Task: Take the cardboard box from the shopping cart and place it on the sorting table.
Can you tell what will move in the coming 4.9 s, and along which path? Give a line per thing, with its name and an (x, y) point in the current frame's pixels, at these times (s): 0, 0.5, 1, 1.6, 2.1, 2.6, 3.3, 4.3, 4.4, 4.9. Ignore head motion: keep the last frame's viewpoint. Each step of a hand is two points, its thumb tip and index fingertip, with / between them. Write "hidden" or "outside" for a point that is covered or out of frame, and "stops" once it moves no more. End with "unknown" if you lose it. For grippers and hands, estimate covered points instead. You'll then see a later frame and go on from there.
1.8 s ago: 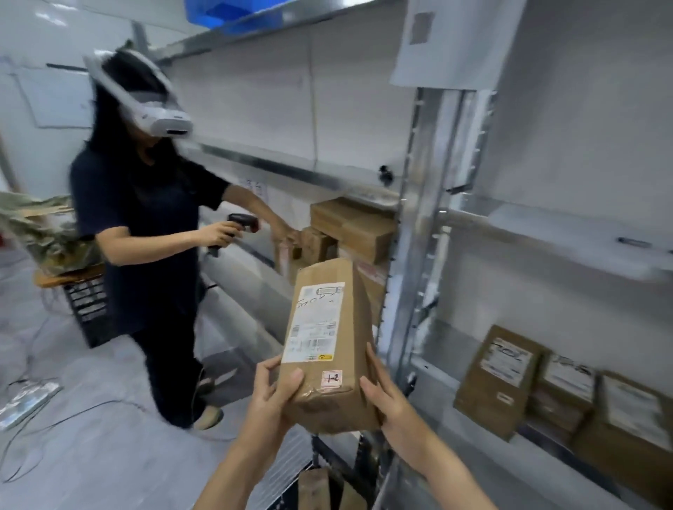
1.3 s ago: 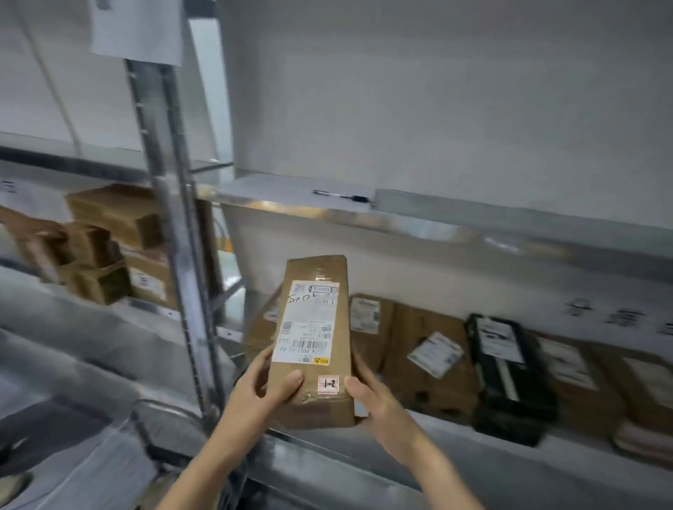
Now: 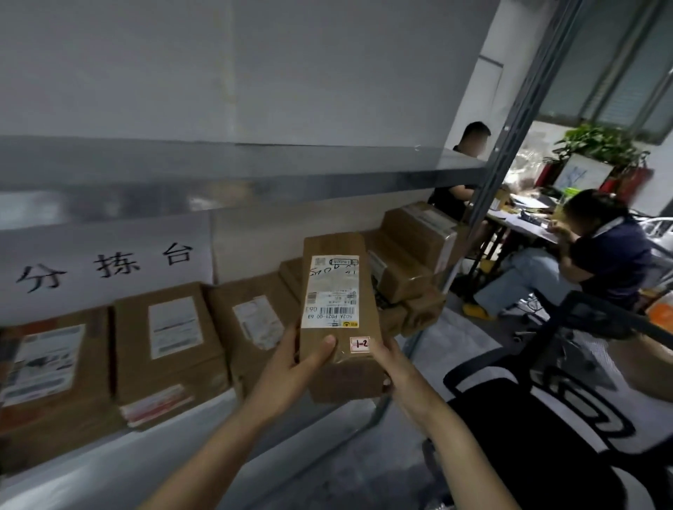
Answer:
cardboard box with 1-2 sticker: (339, 313) (372, 257) (383, 247) (397, 250) (387, 260) hidden hidden hidden hidden hidden
left hand: (337, 333)/(317, 312) (377, 271)/(359, 252) (395, 260)/(368, 243) (397, 252)/(360, 242) (179, 393)/(97, 372) unknown
right hand: (358, 341)/(353, 317) (379, 297)/(385, 257) (398, 276)/(393, 244) (394, 273)/(398, 213) (224, 332)/(194, 289) unknown

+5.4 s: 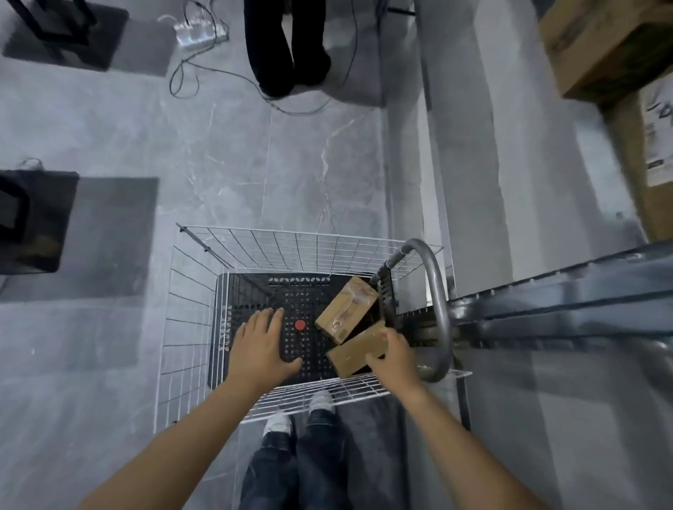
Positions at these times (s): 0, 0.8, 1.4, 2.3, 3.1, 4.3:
cardboard box marked 270589: (346, 309) (346, 309) (347, 304) (350, 254) (628, 57) hidden
left hand: (304, 355)/(280, 304) (330, 338)/(313, 313) (329, 324)/(325, 316) (365, 277)/(332, 242) (630, 84)/outside unknown
right hand: (368, 357)/(378, 332) (357, 332)/(359, 328) (340, 317)/(349, 320) (363, 262)/(345, 273) outside unknown

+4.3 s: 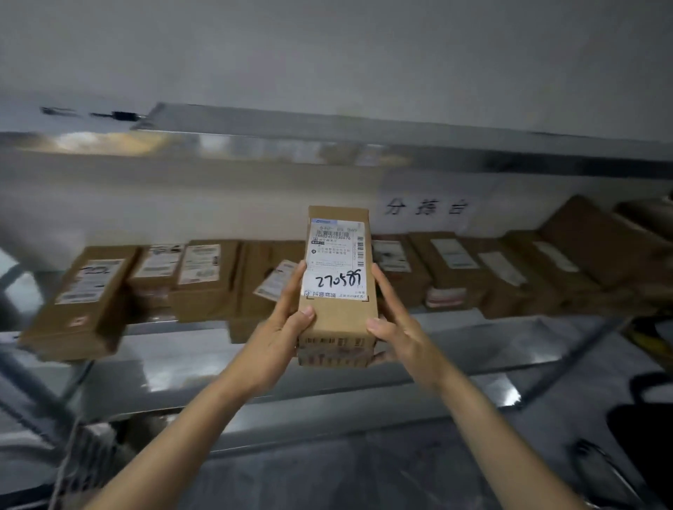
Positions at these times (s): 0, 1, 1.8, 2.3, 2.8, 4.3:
cardboard box marked 270589: (336, 284) (574, 246) (607, 235) (594, 232) (602, 231) hidden
left hand: (312, 303)/(304, 251) (569, 254)/(549, 224) (613, 240)/(585, 218) (612, 240)/(573, 220) (614, 255)/(570, 229) outside
right hand: (363, 319)/(371, 260) (592, 273)/(592, 244) (625, 243)/(622, 225) (614, 254)/(603, 235) (629, 250)/(617, 239) (202, 442)/(143, 409)

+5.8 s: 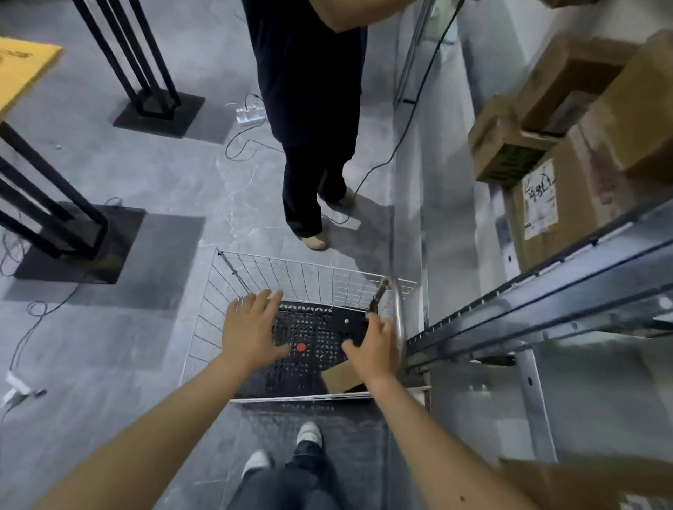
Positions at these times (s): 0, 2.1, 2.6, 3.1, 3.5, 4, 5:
cardboard box marked 7786: (343, 376) (342, 357) (304, 320) (279, 242) (276, 199) (364, 280) hidden
left hand: (294, 341)/(280, 284) (311, 362)/(311, 356) (275, 325)/(278, 313) (256, 266)/(252, 235) (241, 226)/(252, 196) (273, 315)/(320, 266) unknown

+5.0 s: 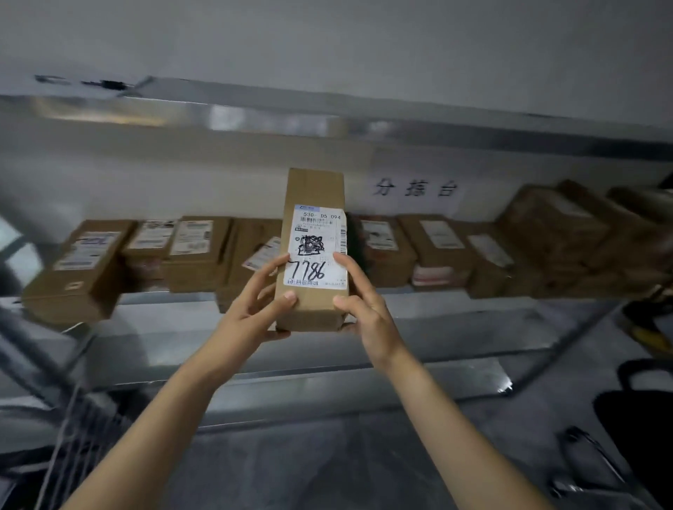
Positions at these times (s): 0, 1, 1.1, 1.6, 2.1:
cardboard box marked 7786: (312, 248) (526, 227) stops
left hand: (295, 294)/(289, 252) (519, 238)/(513, 219) (524, 237)/(518, 218) (532, 253)/(520, 227) (524, 261)/(514, 233)
right hand: (333, 296)/(330, 253) (542, 251)/(541, 227) (544, 248)/(544, 225) (551, 240)/(539, 229) (543, 261)/(538, 240)

